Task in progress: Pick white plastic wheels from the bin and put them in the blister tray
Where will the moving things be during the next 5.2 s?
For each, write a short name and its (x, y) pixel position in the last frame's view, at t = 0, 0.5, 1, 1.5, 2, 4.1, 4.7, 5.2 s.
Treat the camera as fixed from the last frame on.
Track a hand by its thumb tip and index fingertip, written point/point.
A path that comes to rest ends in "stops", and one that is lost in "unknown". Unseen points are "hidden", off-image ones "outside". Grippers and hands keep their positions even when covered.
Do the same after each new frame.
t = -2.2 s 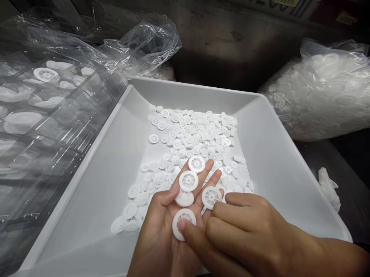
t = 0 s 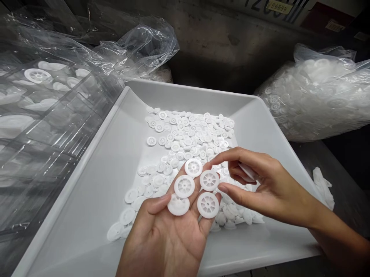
handful of white plastic wheels: (195, 188) (198, 191) (199, 194) (202, 195) (205, 195) (199, 187) (235, 220) (242, 223)
left hand: (174, 184)/(186, 161) (172, 185)/(192, 157) (176, 192)/(196, 161) (183, 220)/(202, 162) (169, 196)/(206, 166) (182, 196)/(193, 156) (228, 256)/(200, 195) (226, 254)/(205, 207)
right hand: (221, 188)/(212, 168) (221, 192)/(212, 172) (222, 194)/(213, 174) (223, 193)/(215, 172) (218, 228)/(196, 224) outside/(329, 115) (275, 193)/(245, 154) (282, 195)/(253, 149)

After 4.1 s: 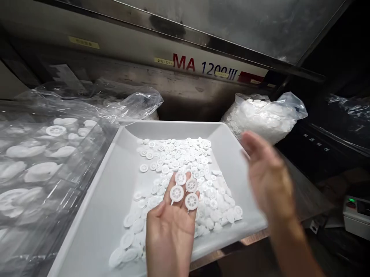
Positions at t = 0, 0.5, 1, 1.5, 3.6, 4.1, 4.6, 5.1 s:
handful of white plastic wheels: (185, 190) (209, 207) (213, 208) (216, 208) (234, 233) (200, 251) (167, 269) (170, 244)
left hand: (176, 195)/(180, 173) (201, 217)/(184, 186) (201, 218)/(186, 192) (173, 216)/(177, 189) unknown
right hand: (250, 160)/(237, 141) (228, 185)/(210, 165) (232, 185)/(214, 162) (234, 189)/(216, 162) (228, 249)/(225, 170) unknown

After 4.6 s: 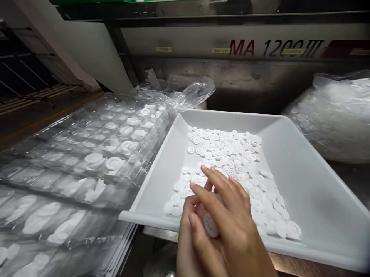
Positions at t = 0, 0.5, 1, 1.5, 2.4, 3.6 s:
handful of white plastic wheels: (210, 223) (213, 207) (212, 203) (213, 199) (216, 197) (214, 190)
left hand: (201, 193)/(210, 176) (200, 186)/(208, 172) (203, 183)/(204, 167) (219, 192)/(207, 161) (204, 175)/(210, 165) (207, 173)/(210, 161)
right hand: (198, 216)/(191, 190) (208, 220)/(208, 178) (220, 208)/(223, 173) (218, 207)/(228, 172) (221, 204)/(226, 171) (224, 201)/(220, 177)

